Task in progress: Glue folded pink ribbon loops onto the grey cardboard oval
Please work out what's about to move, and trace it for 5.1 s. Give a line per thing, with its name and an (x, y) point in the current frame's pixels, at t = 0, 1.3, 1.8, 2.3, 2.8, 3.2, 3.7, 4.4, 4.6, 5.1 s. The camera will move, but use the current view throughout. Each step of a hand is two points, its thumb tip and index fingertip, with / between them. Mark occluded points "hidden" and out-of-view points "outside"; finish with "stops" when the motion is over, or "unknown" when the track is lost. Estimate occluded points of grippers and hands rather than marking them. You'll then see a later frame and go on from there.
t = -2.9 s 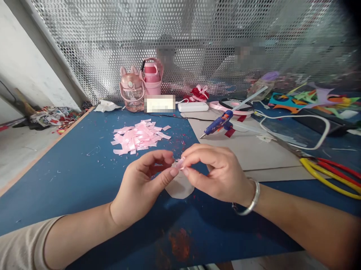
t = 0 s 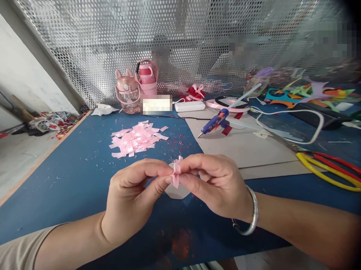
small folded pink ribbon piece: (176, 173) (178, 171) (178, 180) (179, 189) (174, 161) (181, 158) (176, 168) (175, 167) (176, 168) (174, 166)
left hand: (171, 177)/(175, 175) (173, 176)/(176, 175) (178, 180)/(180, 188) (181, 186)/(182, 194) (175, 169)/(173, 170) (165, 168)/(168, 159) (176, 172)/(176, 172) (175, 172)/(175, 174) (175, 176)/(175, 173) (174, 172)/(172, 168)
right hand: (177, 175)/(175, 176) (178, 174)/(177, 177) (177, 177)/(181, 182) (174, 184)/(180, 187) (187, 162)/(178, 154) (182, 159)/(181, 153) (179, 167)/(179, 164) (179, 172)/(175, 172) (180, 171)/(177, 176) (176, 171)/(179, 175)

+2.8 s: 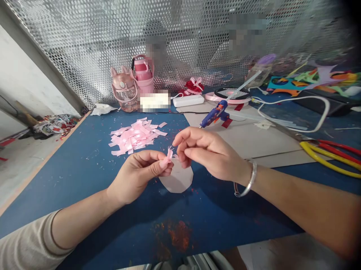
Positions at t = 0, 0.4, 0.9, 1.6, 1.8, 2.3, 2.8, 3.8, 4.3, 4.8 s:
small folded pink ribbon piece: (170, 155) (177, 152) (172, 162) (171, 161) (172, 162) (170, 160) (173, 153) (168, 161) (169, 166) (170, 169)
left hand: (171, 163)/(170, 164) (162, 162)/(165, 154) (172, 166)/(172, 166) (171, 166)/(171, 168) (171, 170)/(171, 167) (170, 166)/(167, 162) (167, 161)/(162, 152) (165, 165)/(168, 164) (163, 169)/(167, 167) (166, 174)/(170, 171)
right hand: (183, 156)/(174, 148) (178, 153)/(177, 147) (175, 161)/(174, 157) (175, 165)/(171, 166) (176, 165)/(173, 170) (172, 165)/(175, 169) (173, 166)/(175, 161) (173, 165)/(169, 165) (175, 168)/(173, 172) (176, 167)/(174, 173)

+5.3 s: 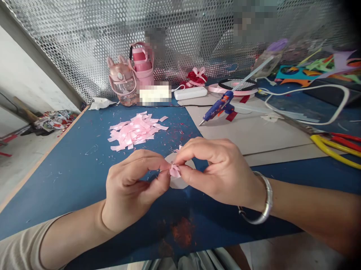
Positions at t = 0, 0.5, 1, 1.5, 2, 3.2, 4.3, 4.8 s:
small folded pink ribbon piece: (175, 171) (176, 167) (180, 162) (178, 165) (175, 160) (172, 168) (161, 151) (169, 162)
left hand: (169, 170)/(171, 174) (171, 167)/(173, 168) (174, 166)/(173, 157) (176, 163)/(174, 162) (168, 168)/(171, 166) (179, 173)/(180, 174) (166, 155)/(163, 158) (166, 166)/(167, 165)
right hand: (177, 164)/(176, 171) (180, 159)/(182, 171) (176, 158)/(178, 166) (175, 160)/(177, 166) (176, 160)/(179, 167) (175, 163)/(177, 168) (179, 155)/(169, 148) (175, 165)/(172, 167)

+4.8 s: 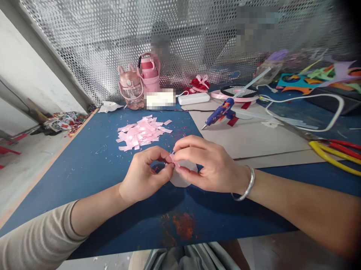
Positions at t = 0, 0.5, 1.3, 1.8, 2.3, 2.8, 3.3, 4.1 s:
small folded pink ribbon piece: (174, 160) (174, 153) (178, 156) (178, 159) (177, 161) (178, 161) (183, 154) (192, 165)
left hand: (171, 165)/(172, 164) (174, 162)/(171, 157) (178, 159)/(178, 156) (177, 164)/(178, 160) (175, 164)/(174, 166) (179, 166)/(176, 165) (176, 166)/(177, 157) (189, 166)/(184, 140)
right hand: (179, 163)/(176, 165) (173, 161)/(179, 156) (182, 155)/(181, 158) (183, 160)/(185, 166) (185, 159)/(179, 161) (183, 155)/(180, 160) (188, 147)/(181, 144) (189, 141)/(189, 138)

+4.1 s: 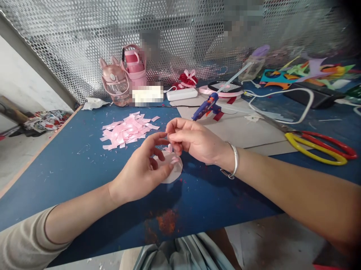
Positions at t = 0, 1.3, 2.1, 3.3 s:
small folded pink ribbon piece: (175, 160) (158, 153) (157, 138) (160, 140)
left hand: (172, 162)/(167, 136) (147, 154)/(157, 134) (154, 150)/(152, 136) (155, 150)/(152, 147)
right hand: (171, 137)/(171, 133) (155, 156)/(162, 161) (155, 143)/(158, 148) (160, 144)/(158, 148)

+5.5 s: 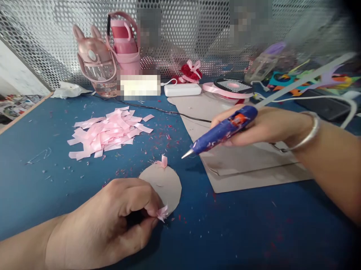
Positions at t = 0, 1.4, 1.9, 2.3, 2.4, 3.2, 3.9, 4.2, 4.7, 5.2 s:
small folded pink ribbon piece: (162, 214) (163, 213) (163, 213) (164, 213) (163, 213) (164, 186) (164, 185) (163, 185) (160, 187) (156, 191)
blue hot glue gun: (225, 130) (205, 143) (205, 143) (213, 132) (214, 130) (225, 115) (204, 102) (204, 102) (200, 104) (200, 104)
left hand: (147, 220)/(161, 225) (149, 215)/(159, 221) (150, 215)/(159, 221) (149, 216)/(158, 222) (149, 215)/(159, 221) (161, 186)/(159, 193) (160, 190)/(157, 195) (160, 187)/(157, 194) (154, 199)/(152, 203) (159, 195)/(150, 186)
right hand: (220, 142)/(219, 140) (196, 167)/(202, 159) (197, 167)/(203, 160) unknown

